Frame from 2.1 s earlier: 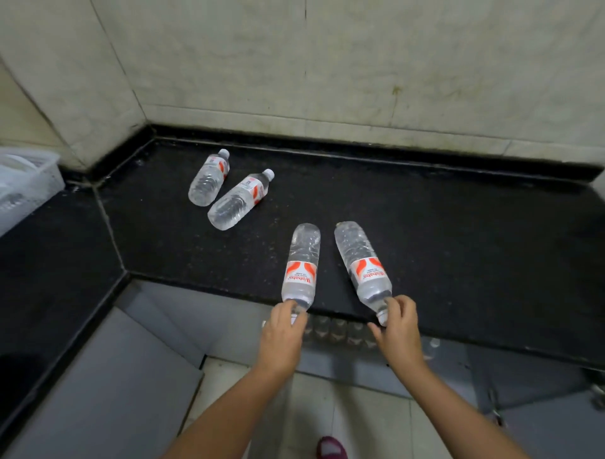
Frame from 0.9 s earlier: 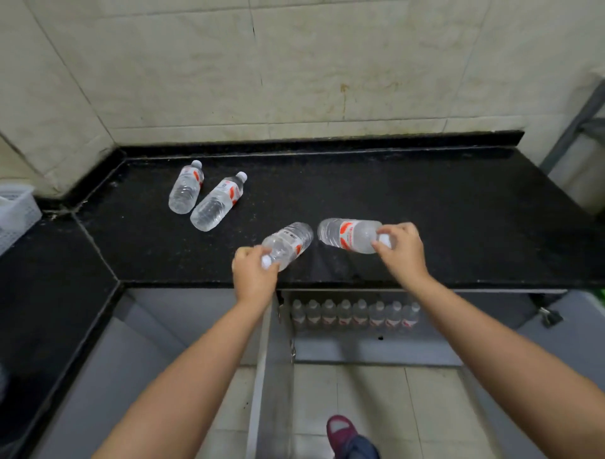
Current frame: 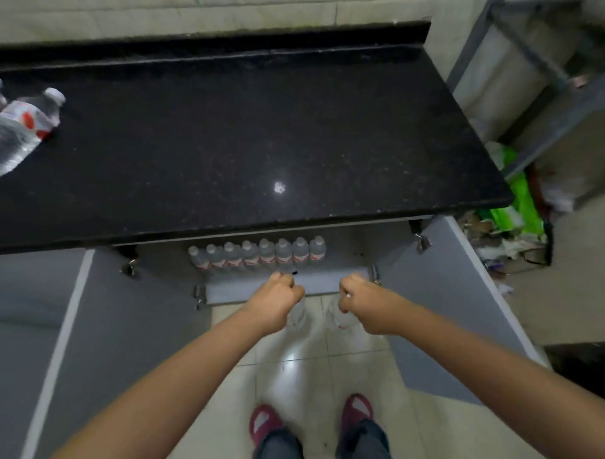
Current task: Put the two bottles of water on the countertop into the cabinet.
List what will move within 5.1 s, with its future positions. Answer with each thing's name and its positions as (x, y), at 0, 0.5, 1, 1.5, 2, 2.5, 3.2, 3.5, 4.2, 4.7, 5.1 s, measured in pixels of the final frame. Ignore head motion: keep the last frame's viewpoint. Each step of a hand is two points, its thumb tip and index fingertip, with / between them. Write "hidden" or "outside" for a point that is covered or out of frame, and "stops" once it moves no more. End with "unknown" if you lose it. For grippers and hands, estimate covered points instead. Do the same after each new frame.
clear water bottle with white cap: (295, 312) (327, 284) (319, 286) (320, 281) (318, 280) (331, 271) (336, 253) (337, 256) (339, 256) (336, 249) (336, 249)
clear water bottle with white cap: (340, 312) (347, 283) (345, 284) (343, 279) (346, 281) (352, 273) (351, 253) (351, 254) (351, 254) (352, 246) (352, 246)
left hand: (282, 301)/(293, 291) (320, 279)/(324, 275) (320, 272)/(320, 264) (320, 271)/(319, 260) (324, 266)/(316, 260) (333, 259)/(333, 253) (338, 242)/(338, 232) (340, 243)/(342, 235) (338, 244)/(341, 232) (299, 291)/(298, 279) (199, 332)/(184, 310)
right hand: (358, 305)/(344, 304) (353, 280)/(347, 275) (346, 269)/(347, 265) (349, 274)/(340, 258) (348, 269)/(350, 263) (357, 259)/(357, 255) (352, 241)/(350, 236) (353, 242)/(348, 236) (351, 242)/(348, 229) (329, 300)/(330, 285) (236, 312)/(227, 285)

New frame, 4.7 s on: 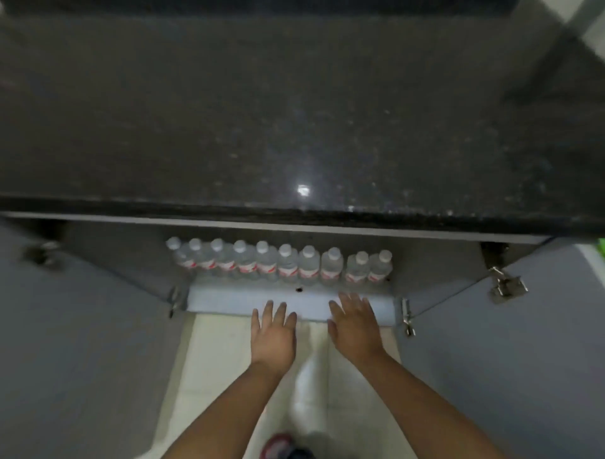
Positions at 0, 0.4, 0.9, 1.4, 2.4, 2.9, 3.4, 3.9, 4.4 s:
clear water bottle with white cap: hidden outside outside outside (21, 96) (72, 113) outside outside (332, 436)
left hand: (289, 326)/(291, 306) (14, 420)/(19, 357) unknown
right hand: (331, 348)/(337, 323) (126, 376)/(133, 313) outside outside outside/(5, 5) (12, 22)/(38, 39) outside unknown

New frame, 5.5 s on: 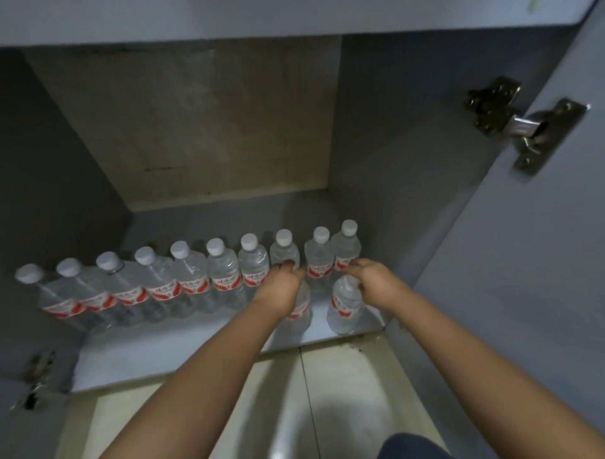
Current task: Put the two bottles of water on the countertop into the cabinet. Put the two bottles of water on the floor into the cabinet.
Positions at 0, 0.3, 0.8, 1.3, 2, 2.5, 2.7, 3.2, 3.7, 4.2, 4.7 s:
clear water bottle with white cap: (297, 305) (296, 311) (296, 314) (301, 318) (311, 313) (332, 290) (329, 290) (326, 283) stops
clear water bottle with white cap: (345, 304) (347, 306) (341, 306) (345, 307) (356, 304) (357, 286) (355, 285) (356, 274) stops
left hand: (288, 286)/(301, 264) (302, 281)/(290, 272) (290, 291)/(307, 272) (298, 294)/(296, 283) (314, 284)/(314, 272) (333, 260)/(334, 248) (331, 263)/(336, 248) (330, 275)/(332, 250) outside/(431, 343) unknown
right hand: (356, 286)/(336, 267) (353, 284)/(342, 269) (352, 282)/(334, 267) (355, 284)/(334, 262) (364, 275)/(354, 263) (359, 255)/(347, 246) (358, 256)/(348, 244) (365, 275)/(361, 255) outside unknown

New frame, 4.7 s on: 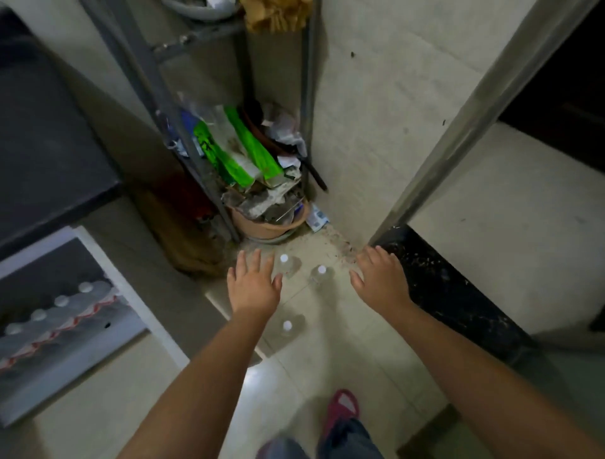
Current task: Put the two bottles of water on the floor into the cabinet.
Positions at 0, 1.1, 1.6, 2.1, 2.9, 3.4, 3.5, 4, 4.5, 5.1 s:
clear water bottle with red cap: hidden (243, 288) (247, 287) (268, 311) (134, 454) outside outside (27, 438) (59, 366) (65, 359)
clear water bottle with white cap: (285, 265) (285, 265) (277, 264) (280, 277) outside outside outside (49, 380) (95, 343) (96, 339)
left hand: (278, 270)/(268, 248) (246, 292)/(230, 289) (245, 297)/(241, 290) (279, 326)/(267, 318) outside outside outside outside/(1, 414) (46, 359)/(48, 357) (52, 350)/(53, 330)
right hand: (351, 272)/(357, 255) (284, 264)/(273, 257) (302, 270)/(292, 267) (290, 270)/(276, 277) outside outside outside (55, 381)/(55, 364) (88, 335)/(87, 325) (94, 327)/(84, 328)

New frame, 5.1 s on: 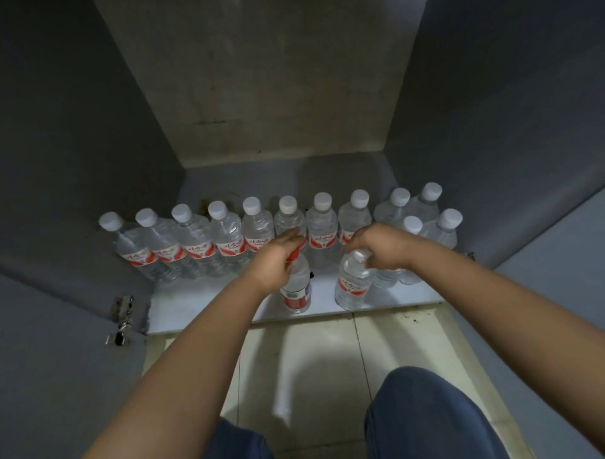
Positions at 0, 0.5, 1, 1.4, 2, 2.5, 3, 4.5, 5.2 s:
clear water bottle with red cap: (296, 283) (293, 282) (291, 288) (298, 282) (311, 277) (329, 272) (331, 269) (325, 263) (325, 263)
clear water bottle with white cap: (354, 280) (356, 281) (355, 285) (359, 281) (365, 276) (361, 266) (361, 263) (361, 256) (361, 256)
left hand: (291, 258)/(304, 230) (286, 249)/(280, 243) (297, 260)/(284, 252) (290, 253)/(317, 236) (311, 248)/(311, 247) (329, 240)/(332, 242) (333, 244)/(339, 227) unknown
right hand: (365, 258)/(341, 251) (363, 260)/(341, 252) (350, 271)/(340, 244) (353, 255)/(355, 242) (372, 248)/(362, 238) (367, 236)/(356, 228) (366, 238)/(356, 219) unknown

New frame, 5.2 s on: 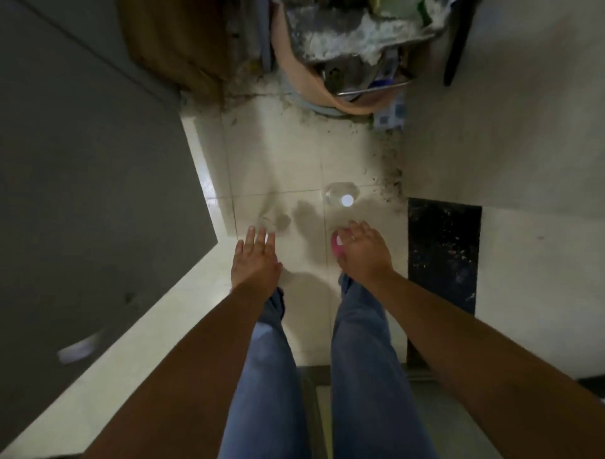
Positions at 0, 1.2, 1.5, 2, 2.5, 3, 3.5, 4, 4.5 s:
clear water bottle with white cap: (268, 228) (283, 238) (281, 307) (171, 418) (34, 445) outside outside outside outside
clear water bottle with white cap: (340, 196) (330, 219) (309, 280) (172, 386) (35, 387) outside outside outside outside
left hand: (277, 255)/(269, 225) (279, 266)/(278, 262) (267, 344)/(259, 314) outside outside outside outside outside outside
right hand: (339, 250)/(338, 225) (346, 243)/(343, 236) (332, 310)/(342, 310) (165, 404)/(134, 401) (13, 408)/outside outside outside outside outside

